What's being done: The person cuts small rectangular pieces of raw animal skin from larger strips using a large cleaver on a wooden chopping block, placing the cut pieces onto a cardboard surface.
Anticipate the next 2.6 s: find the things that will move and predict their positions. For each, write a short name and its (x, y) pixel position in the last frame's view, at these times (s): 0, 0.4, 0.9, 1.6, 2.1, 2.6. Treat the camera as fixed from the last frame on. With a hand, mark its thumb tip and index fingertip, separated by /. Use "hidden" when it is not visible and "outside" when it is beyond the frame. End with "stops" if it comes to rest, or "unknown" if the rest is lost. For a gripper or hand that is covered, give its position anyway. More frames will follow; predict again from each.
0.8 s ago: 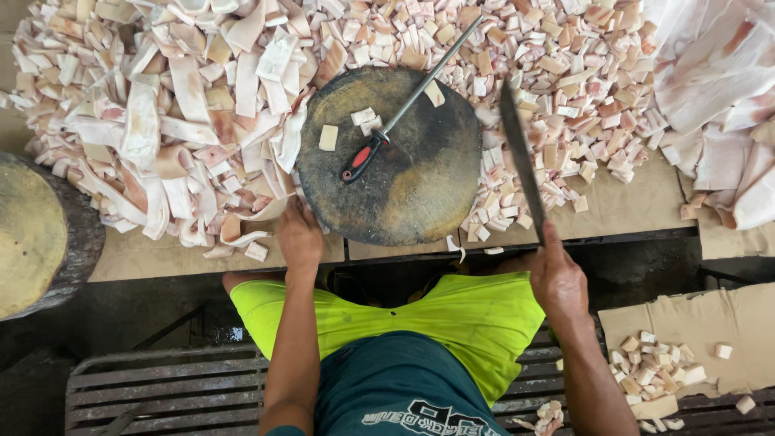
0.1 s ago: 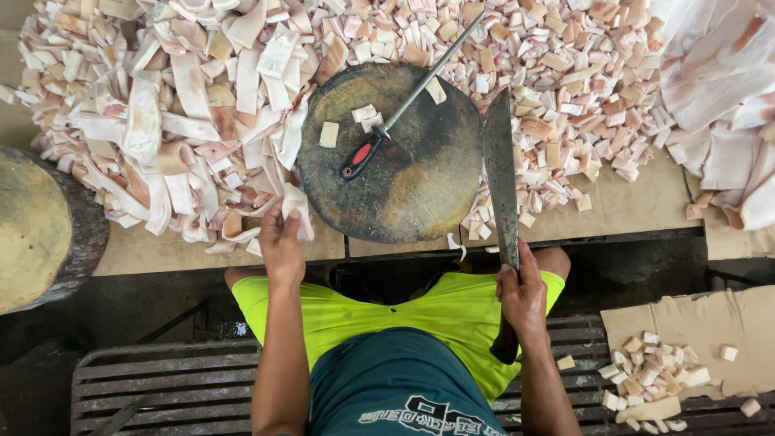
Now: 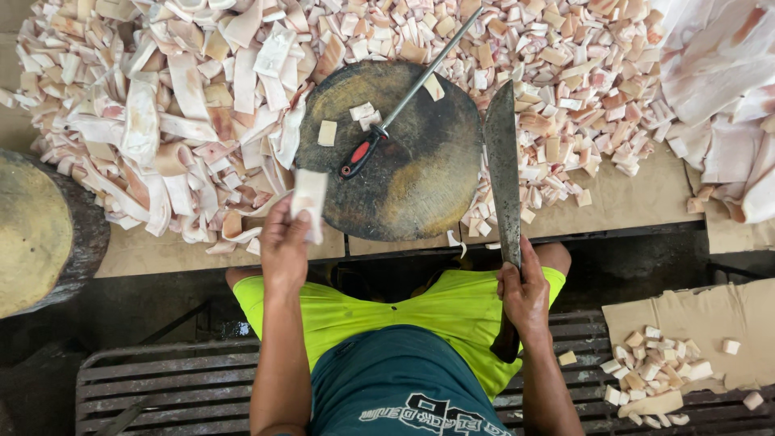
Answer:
large cleaver: (507, 213) (497, 216) (462, 219) (493, 221) stops
pale strip of raw skin: (309, 203) (433, 208) (428, 209) stops
left hand: (307, 217)/(300, 197) (427, 231)/(426, 198) (409, 231)/(411, 207) (418, 227)/(415, 209) (424, 225)/(417, 216) (428, 229)/(416, 220)
right hand: (508, 267)/(521, 238) (503, 276)/(518, 245) (493, 291)/(492, 257) (510, 286)/(518, 257) (510, 289)/(521, 259) (510, 296)/(521, 266)

